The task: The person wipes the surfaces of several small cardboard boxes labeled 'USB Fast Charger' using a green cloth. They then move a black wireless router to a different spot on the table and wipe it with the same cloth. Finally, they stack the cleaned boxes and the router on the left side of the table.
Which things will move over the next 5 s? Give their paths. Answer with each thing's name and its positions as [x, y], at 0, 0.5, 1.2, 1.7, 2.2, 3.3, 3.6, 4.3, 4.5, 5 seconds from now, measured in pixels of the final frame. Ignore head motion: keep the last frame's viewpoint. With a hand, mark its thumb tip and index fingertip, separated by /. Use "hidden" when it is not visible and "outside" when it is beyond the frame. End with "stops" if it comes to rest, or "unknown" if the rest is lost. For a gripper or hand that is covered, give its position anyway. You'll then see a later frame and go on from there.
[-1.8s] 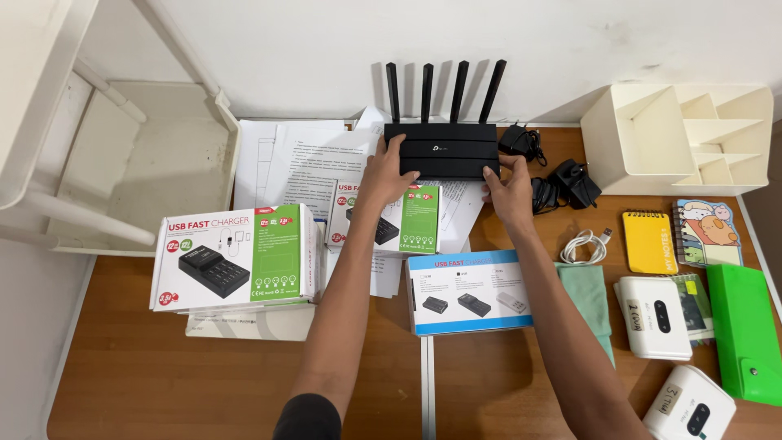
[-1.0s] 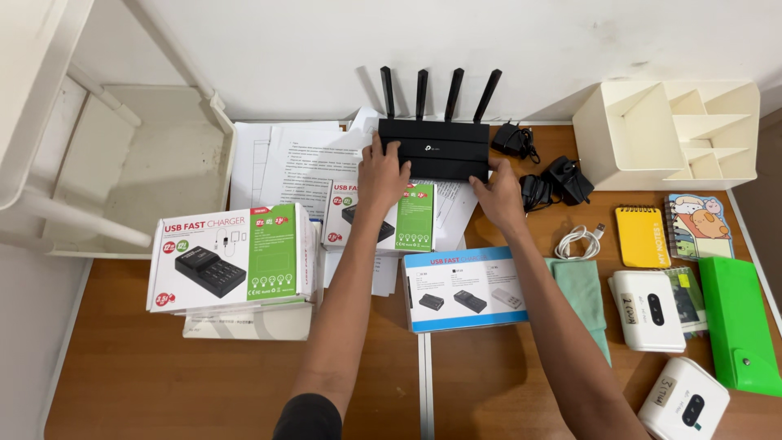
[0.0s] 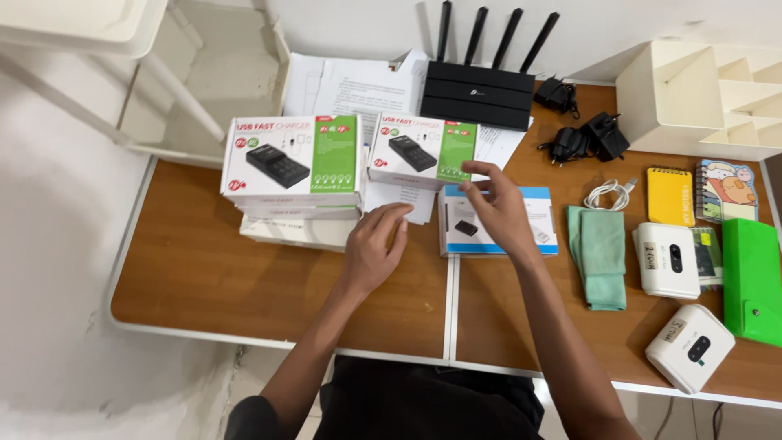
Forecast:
USB fast charger box: [495, 221] [495, 221] [489, 222] [501, 214] [555, 210] [466, 226] [470, 227] [415, 226] [312, 232] [104, 278]
left hand: [403, 223]/[408, 210] [391, 257]/[396, 245] [453, 233]/[452, 207] [459, 230]/[461, 204] [517, 234]/[516, 206] [425, 236]/[411, 208] [436, 245]/[408, 208] [362, 275]/[317, 217] [238, 291]/[195, 236] [6, 321]/[14, 312]
right hand: [463, 184]/[463, 166] [431, 201]/[427, 189] [540, 235]/[547, 228] [559, 234]/[560, 215] [564, 240]/[596, 210] [522, 226]/[523, 217] [527, 234]/[530, 217] [490, 245]/[494, 208] [397, 260]/[395, 216] [181, 321]/[183, 253]

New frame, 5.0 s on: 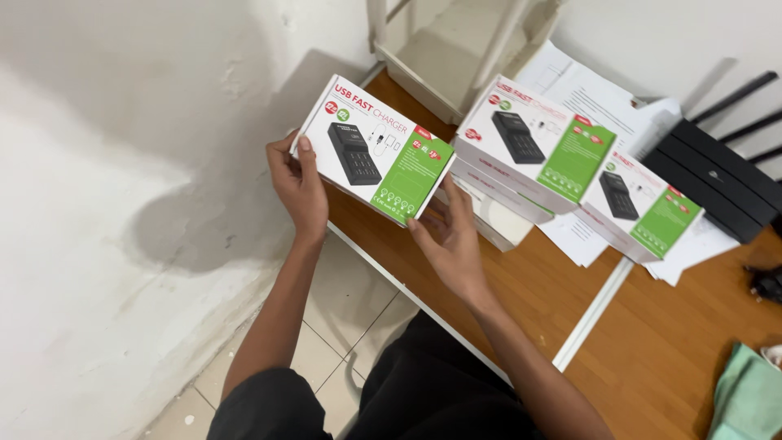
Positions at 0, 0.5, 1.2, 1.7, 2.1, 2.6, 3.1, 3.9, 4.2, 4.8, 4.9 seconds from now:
USB fast charger box: [373, 149] [365, 119] [382, 123] [386, 120] [388, 114] [385, 105] stops
USB fast charger box: [536, 138] [536, 138] [536, 138] [536, 138] [536, 138] [536, 138] [523, 136] [505, 136] [499, 144] [404, 116] [386, 108]
left hand: [304, 138]/[303, 134] [329, 114]/[305, 102] [351, 116]/[323, 103] [403, 181]/[361, 121] [409, 171]/[364, 120] [427, 152]/[423, 131] [455, 127]/[459, 119] [428, 125]/[431, 109] [423, 137]/[428, 118] [343, 117]/[330, 96] [329, 113]/[313, 99]
right hand: [413, 221]/[447, 168] [371, 185]/[416, 145] [379, 187]/[423, 152] [434, 206]/[429, 186] [468, 209]/[463, 195] [526, 236]/[517, 231] [579, 199]/[599, 173] [540, 206]/[568, 182] [532, 214]/[558, 190] [435, 193]/[460, 154] [420, 184]/[442, 144]

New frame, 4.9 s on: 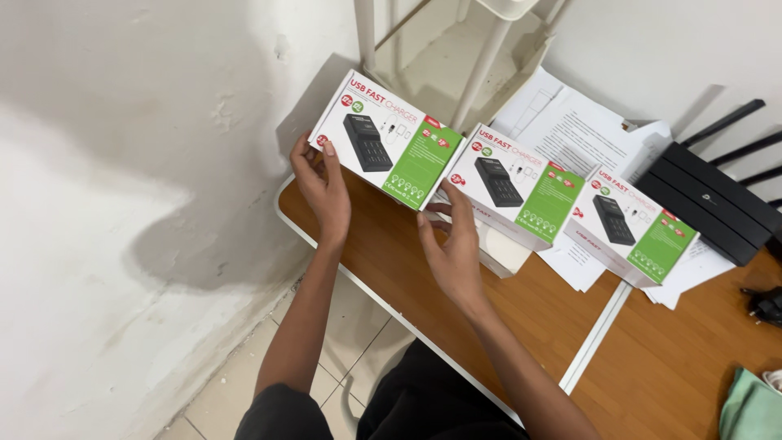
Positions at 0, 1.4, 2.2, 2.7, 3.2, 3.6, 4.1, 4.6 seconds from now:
USB fast charger box: [516, 183] [516, 183] [516, 183] [516, 183] [522, 190] [525, 193] [563, 220] [524, 202]
left hand: [328, 146]/[311, 131] [384, 149]/[372, 123] [422, 170]/[417, 145] [426, 170]/[417, 142] [466, 190]/[455, 161] [472, 190]/[457, 159] [511, 219]/[496, 183] [470, 201]/[456, 164]
right hand: [422, 217]/[444, 177] [440, 196]/[447, 164] [454, 162]/[460, 117] [465, 166]/[474, 128] [551, 224]/[594, 193] [554, 239]/[575, 217] [593, 274]/[615, 252] [550, 269]/[574, 239]

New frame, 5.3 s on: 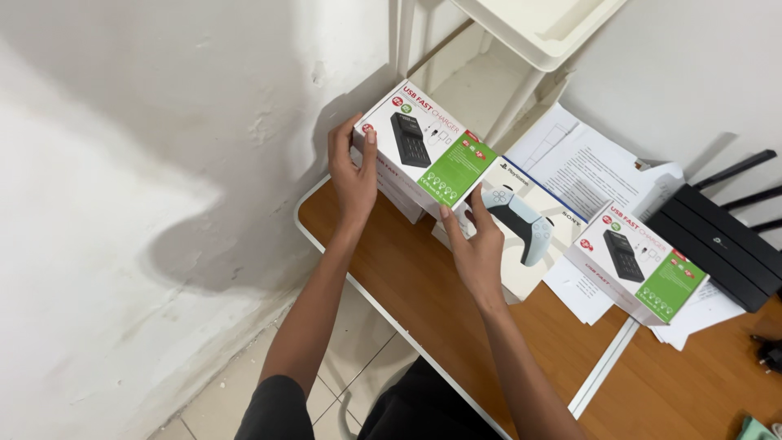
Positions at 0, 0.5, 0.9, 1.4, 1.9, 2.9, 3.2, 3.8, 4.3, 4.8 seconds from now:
left hand: [370, 132]/[361, 116] [365, 126]/[356, 109] [360, 126]/[354, 109] [355, 136]/[335, 116] [389, 181]/[366, 163] [400, 210]/[395, 196] [477, 248]/[483, 238] [603, 291]/[607, 276] [663, 280]/[659, 262] [631, 237]/[610, 232]
right hand: [445, 210]/[477, 183] [428, 199]/[465, 177] [429, 200]/[463, 176] [443, 201]/[467, 175] [451, 193]/[461, 174] [470, 209]/[476, 187] [540, 242]/[538, 226] [632, 311]/[632, 299] [727, 336]/[731, 325] [706, 315]/[717, 307]

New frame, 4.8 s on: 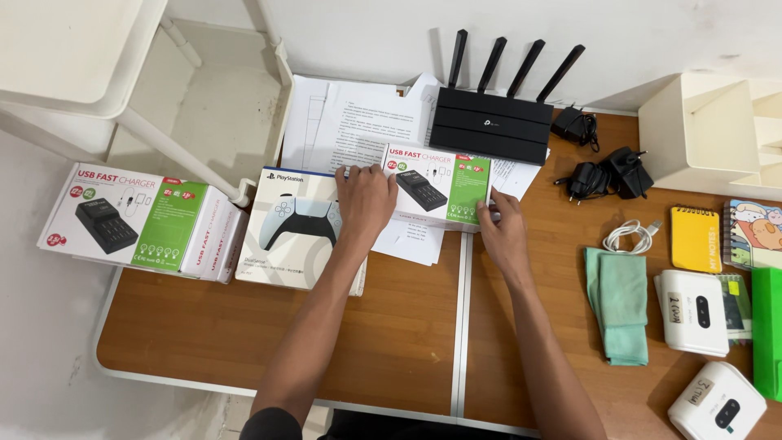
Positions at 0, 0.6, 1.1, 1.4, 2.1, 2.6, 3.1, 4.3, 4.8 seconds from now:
USB fast charger box: [436, 185] [453, 181] [409, 192] [322, 217] [107, 227] [92, 209] [93, 206] [73, 201] [73, 201]
left hand: [392, 177]/[379, 182] [406, 176]/[392, 166] [342, 206]/[326, 175] [227, 258]/[202, 232] outside outside outside [258, 249]/[238, 231] [254, 235]/[219, 219]
right hand: [482, 204]/[491, 189] [508, 202]/[513, 182] [470, 229]/[472, 200] [380, 260]/[388, 225] [138, 312]/[155, 243] [105, 289]/[131, 222] [100, 290]/[132, 222] [338, 245]/[344, 226] [331, 247]/[348, 221]

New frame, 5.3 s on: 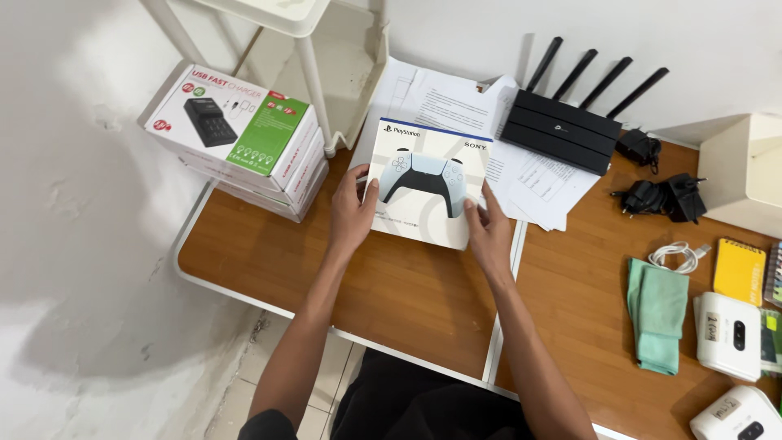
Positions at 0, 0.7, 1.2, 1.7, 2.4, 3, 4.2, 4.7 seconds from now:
PlayStation controller box: [424, 183] [402, 210] [315, 240] [206, 214] [197, 196] [197, 187] [206, 190] [206, 190]
left hand: [375, 183]/[369, 170] [342, 219]/[338, 205] [244, 257]/[246, 246] [139, 236]/[133, 220] [132, 212]/[120, 199] [142, 208]/[120, 194] [444, 245]/[452, 241] [521, 228]/[530, 225]
right hand: [467, 202]/[482, 180] [443, 233]/[461, 192] [359, 271]/[372, 213] [246, 270]/[262, 214] [224, 251]/[248, 201] [228, 245]/[248, 213] [490, 227]/[482, 226] [564, 236]/[553, 234]

